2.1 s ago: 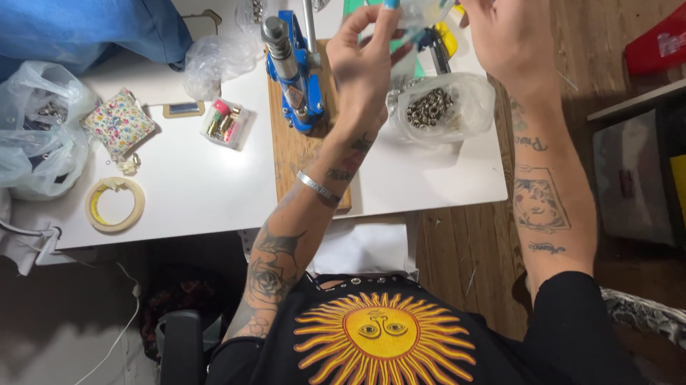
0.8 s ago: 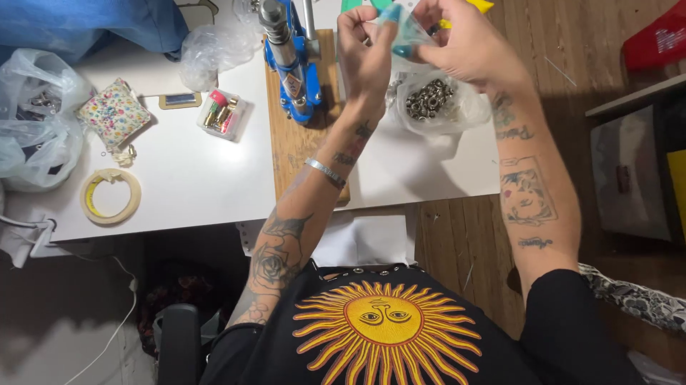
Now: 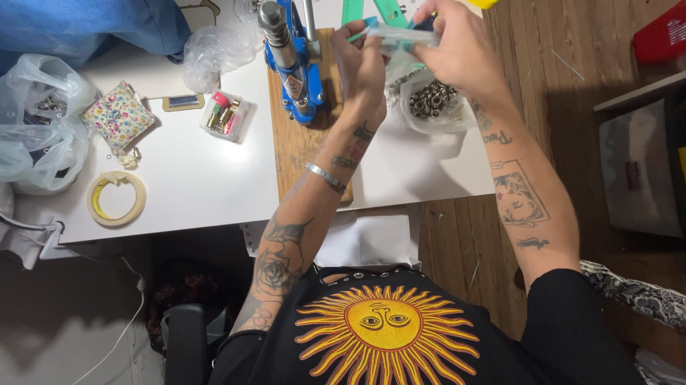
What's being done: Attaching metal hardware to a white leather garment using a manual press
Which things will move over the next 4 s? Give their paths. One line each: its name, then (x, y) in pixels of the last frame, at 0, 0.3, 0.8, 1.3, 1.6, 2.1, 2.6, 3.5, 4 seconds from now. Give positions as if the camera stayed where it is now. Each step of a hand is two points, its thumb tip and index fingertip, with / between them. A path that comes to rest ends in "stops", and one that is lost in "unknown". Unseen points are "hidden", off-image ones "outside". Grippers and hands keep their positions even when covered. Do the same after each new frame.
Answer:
small clear plastic bag of metal fasteners: (401, 51) (406, 51) (402, 61) (373, 55) (370, 66) (378, 57) (381, 51) stops
left hand: (373, 36)/(362, 26) (377, 69)/(368, 42) (363, 66)/(381, 19) (362, 76)/(375, 66) (354, 89)/(364, 86) (363, 89)/(368, 78) (355, 138)/(368, 125) (226, 190)/(219, 186) (203, 196)/(198, 195)
right hand: (413, 48)/(417, 27) (426, 25)/(430, 11) (404, 53)/(421, 12) (402, 67)/(396, 55) (383, 74)/(391, 63) (404, 65)/(390, 48) (445, 43)/(453, 44) (386, 91)/(382, 74) (284, 97)/(293, 63)

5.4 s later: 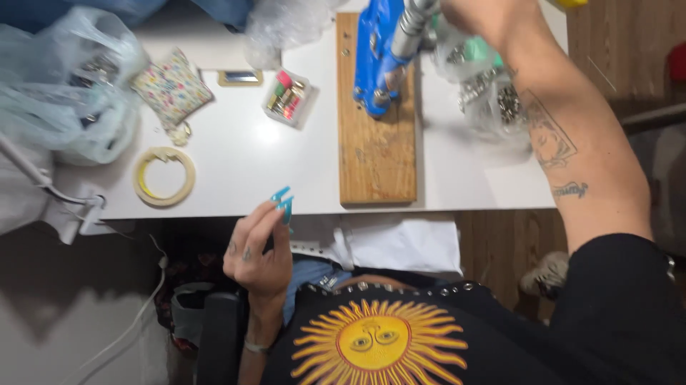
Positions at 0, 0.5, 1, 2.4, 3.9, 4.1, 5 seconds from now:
white leather garment with eyelets and chain: (390, 246) (390, 246) (390, 246) (390, 246) (390, 246) (403, 247) (416, 253)
left hand: (282, 208)/(287, 205) (275, 213)/(274, 208) (292, 211)/(292, 207) (299, 205)/(303, 203) (360, 308)/(349, 302) (383, 319)/(378, 308) (363, 302)/(357, 298)

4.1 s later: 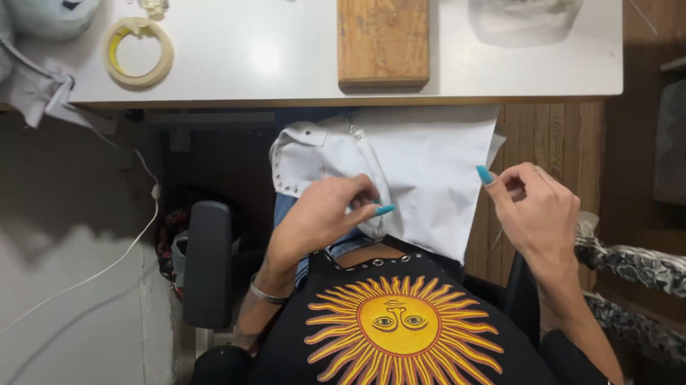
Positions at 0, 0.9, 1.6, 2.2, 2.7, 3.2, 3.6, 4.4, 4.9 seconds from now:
white leather garment with eyelets and chain: (407, 180) (421, 178) (419, 150) (414, 144) (408, 156) (407, 137) (412, 125) stops
left hand: (378, 210)/(373, 201) (351, 164)/(343, 158) outside outside (315, 21)/outside outside outside outside outside
right hand: (482, 175)/(502, 190) (497, 173)/(513, 170) (426, 30)/(414, 17) (398, 4)/outside (372, 71)/(348, 26) (395, 1)/outside outside outside outside

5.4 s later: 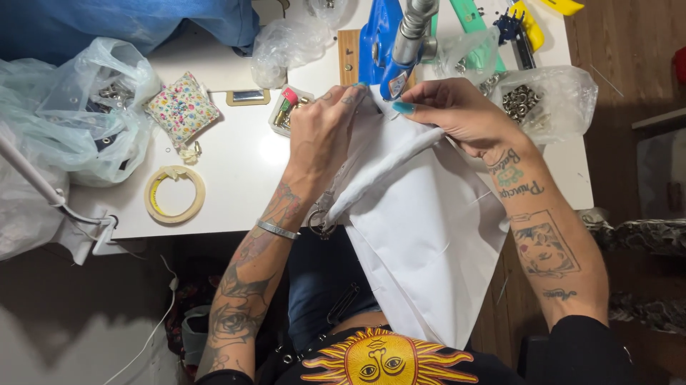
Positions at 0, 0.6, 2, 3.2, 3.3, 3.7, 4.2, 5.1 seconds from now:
white leather garment with eyelets and chain: (418, 210) (420, 223) outside (409, 229) (411, 229) (387, 322) (381, 382) (382, 309)
left hand: (351, 101)/(362, 93) (349, 119)/(363, 98) (417, 318)/(387, 291) (361, 148)/(346, 117) (364, 176)/(314, 148) (361, 251)/(311, 230) (375, 304)/(311, 316) (352, 215)/(329, 222)
right hand: (402, 109)/(400, 106) (396, 125)/(397, 117) (407, 305)/(387, 282) (407, 134)/(392, 145) (405, 139)/(388, 150) (365, 238)/(357, 232) (429, 266)/(408, 256) (427, 272)/(407, 198)

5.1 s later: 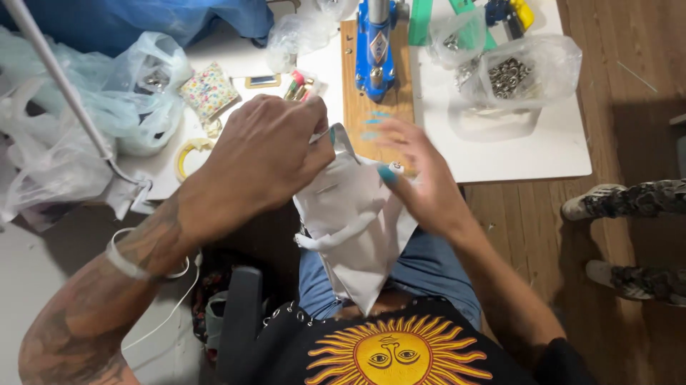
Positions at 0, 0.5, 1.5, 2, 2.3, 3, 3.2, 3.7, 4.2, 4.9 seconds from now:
white leather garment with eyelets and chain: (354, 219) (340, 295) (437, 129) (472, 66) (470, 51) (456, 43) (454, 40) (460, 46) (464, 44) (471, 48)
left hand: (327, 133)/(308, 141) (277, 272)/(252, 279) (348, 119)/(346, 133) (361, 78)/(358, 88) (353, 45)/(353, 59) (350, 52)/(350, 66) (352, 51)/(351, 66) (357, 46)/(349, 65) (367, 38)/(356, 66) (354, 46)/(355, 52)
right hand: (383, 170)/(378, 126) (420, 272)/(431, 253) (502, 73)/(487, 15) (393, 67)/(397, 74) (392, 48)/(399, 66) (389, 41)/(411, 45) (386, 59)/(391, 35) (382, 67)/(381, 39) (379, 55)/(379, 43) (382, 47)/(386, 28)

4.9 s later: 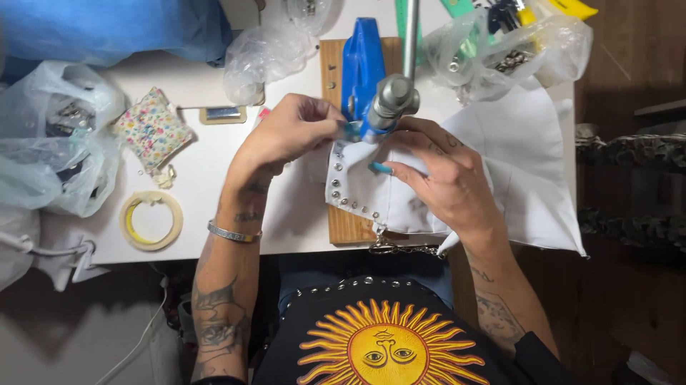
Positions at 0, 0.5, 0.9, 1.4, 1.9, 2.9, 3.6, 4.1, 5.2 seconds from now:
white leather garment with eyelets and chain: (489, 176) (488, 177) (482, 176) (451, 192) (441, 195) (445, 193) (458, 194) (445, 195) (451, 195)
left hand: (343, 128)/(344, 134) (353, 183)/(359, 162) (352, 179)/(351, 156) (349, 173)/(342, 146) (353, 168)/(348, 152) (349, 163)/(355, 167) (359, 167)/(357, 174) (348, 176)/(348, 186) (349, 174)/(348, 189)
right hand: (383, 161)/(389, 142) (379, 166)/(389, 134) (387, 158)/(392, 129) (382, 132)/(376, 128) (393, 142)/(381, 121) (377, 130)/(387, 132) (454, 68)/(452, 46) (461, 51)/(456, 42) (468, 43)/(471, 46)

